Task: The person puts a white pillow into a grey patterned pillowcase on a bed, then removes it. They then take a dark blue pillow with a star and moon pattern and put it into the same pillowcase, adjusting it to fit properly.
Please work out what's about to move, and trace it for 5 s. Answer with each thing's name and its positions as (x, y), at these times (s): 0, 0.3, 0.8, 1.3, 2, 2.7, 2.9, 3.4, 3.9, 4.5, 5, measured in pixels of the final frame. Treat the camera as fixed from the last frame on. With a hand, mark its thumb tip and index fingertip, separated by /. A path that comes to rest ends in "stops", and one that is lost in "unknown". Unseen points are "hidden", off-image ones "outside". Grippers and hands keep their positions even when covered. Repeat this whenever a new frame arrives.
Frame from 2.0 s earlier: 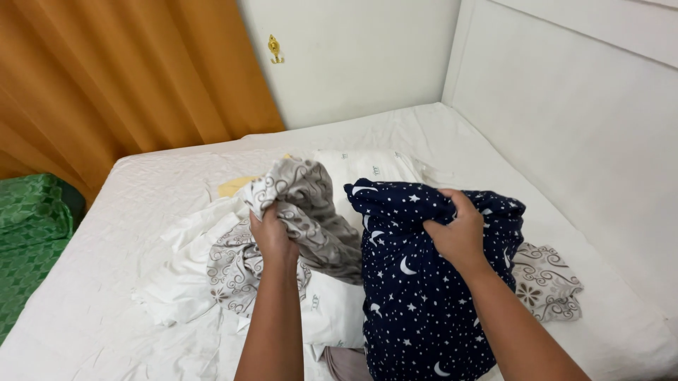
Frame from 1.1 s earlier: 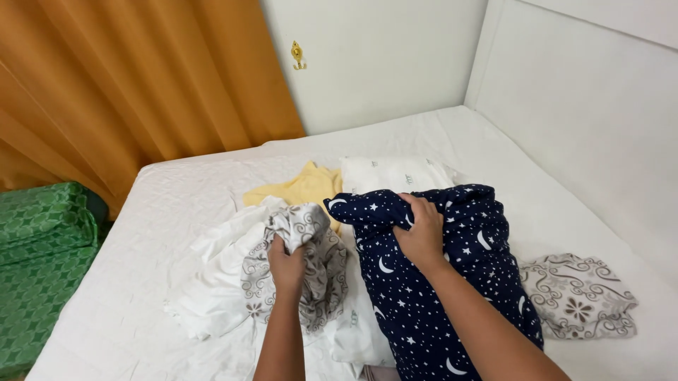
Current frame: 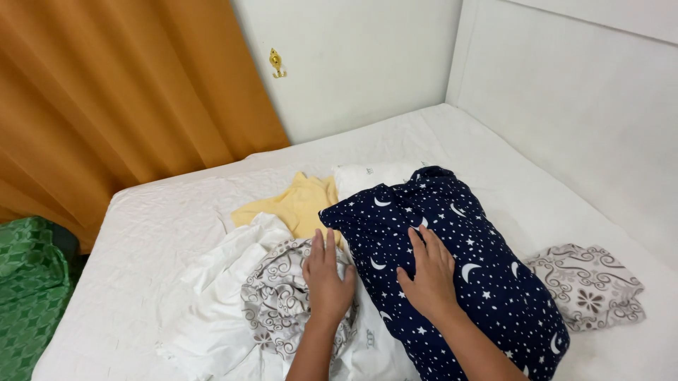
dark blue star and moon pillow: (449, 275) (449, 275) (449, 275) (449, 275) (449, 274) (444, 271) (439, 270) (432, 270) (433, 267) (450, 231) (429, 236)
left hand: (350, 268)/(326, 229) (379, 274)/(359, 232) (419, 291)/(406, 244) (412, 296)/(391, 253) (462, 298)/(414, 251) (451, 280)/(423, 244) (443, 280)/(408, 249) (421, 280)/(361, 273) (415, 281)/(364, 279) (407, 224)/(394, 210) (434, 249)/(408, 226)
right hand: (400, 270)/(413, 229) (439, 282)/(454, 238) (482, 303)/(494, 254) (474, 301)/(491, 255) (485, 287)/(497, 228) (467, 284)/(472, 234) (460, 282)/(472, 233) (454, 273)/(479, 232) (459, 269)/(475, 241) (462, 234)/(454, 217) (447, 241)/(459, 218)

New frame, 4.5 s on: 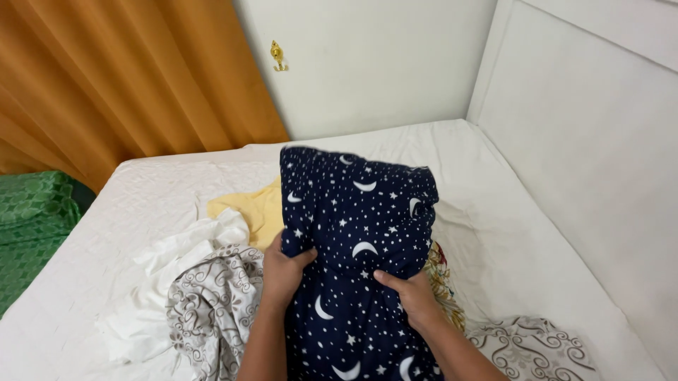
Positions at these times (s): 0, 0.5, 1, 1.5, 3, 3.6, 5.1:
grey patterned pillowcase: (214, 309) (214, 309) (214, 309) (214, 309) (214, 309) (214, 309) (238, 290)
left hand: (313, 252)/(306, 233) (358, 282)/(339, 251) (353, 283)/(336, 254) (353, 297)/(340, 265) (261, 315)/(250, 280) (241, 334)/(221, 287) (271, 323)/(274, 317)
right hand: (375, 276)/(383, 253) (381, 276)/(409, 252) (353, 308)/(367, 266) (355, 327)/(367, 282) (285, 330)/(299, 281) (272, 336)/(287, 292) (277, 335)/(298, 304)

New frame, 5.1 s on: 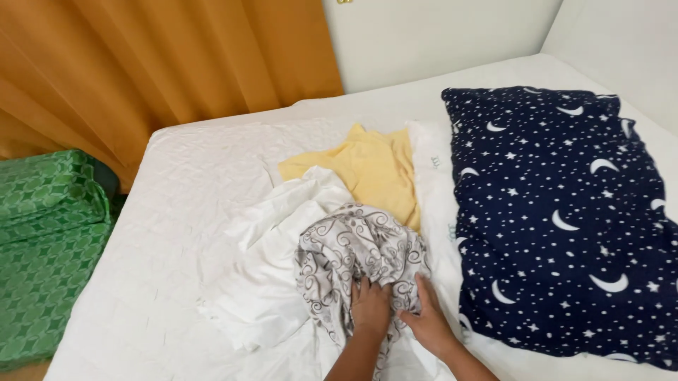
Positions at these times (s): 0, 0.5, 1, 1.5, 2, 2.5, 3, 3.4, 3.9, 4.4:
grey patterned pillowcase: (358, 265) (334, 264) (245, 258) (250, 275) (257, 280) stops
plain white pillowcase: hidden (370, 323) (370, 323) (370, 323) (370, 323) (370, 323) (369, 325) (388, 380) outside outside
left hand: (387, 298)/(385, 292) (326, 290)/(327, 287) (258, 279)/(257, 271) (296, 298)/(287, 265) (336, 328)/(336, 295) (372, 374)/(357, 319) (353, 375)/(357, 354) outside (315, 378)/(345, 363) outside/(348, 352)
right hand: (400, 311)/(417, 275) (341, 298)/(342, 284) (261, 288)/(258, 274) (321, 304)/(310, 276) (383, 310)/(370, 281) (415, 339)/(407, 303) (404, 350)/(406, 320) (415, 342)/(411, 338) outside outside/(422, 361)

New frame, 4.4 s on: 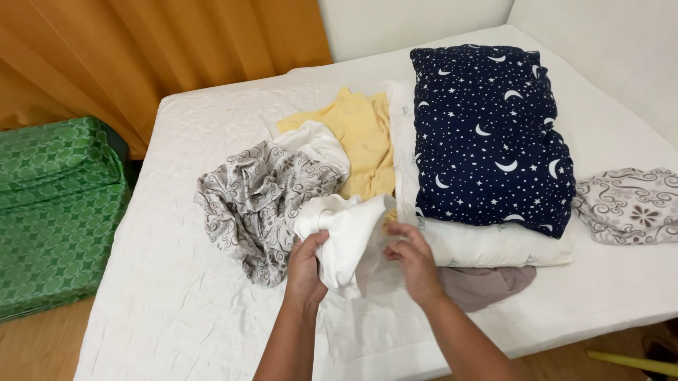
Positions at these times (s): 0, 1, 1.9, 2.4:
plain white pillowcase: (344, 238) (390, 211) (362, 240) (349, 272)
left hand: (325, 234)/(330, 219) (317, 219)/(327, 207) (286, 240)/(286, 233) (319, 264)/(297, 238)
right hand: (392, 246)/(381, 230) (455, 196)/(433, 184) (424, 219)/(426, 210) (393, 258)/(413, 235)

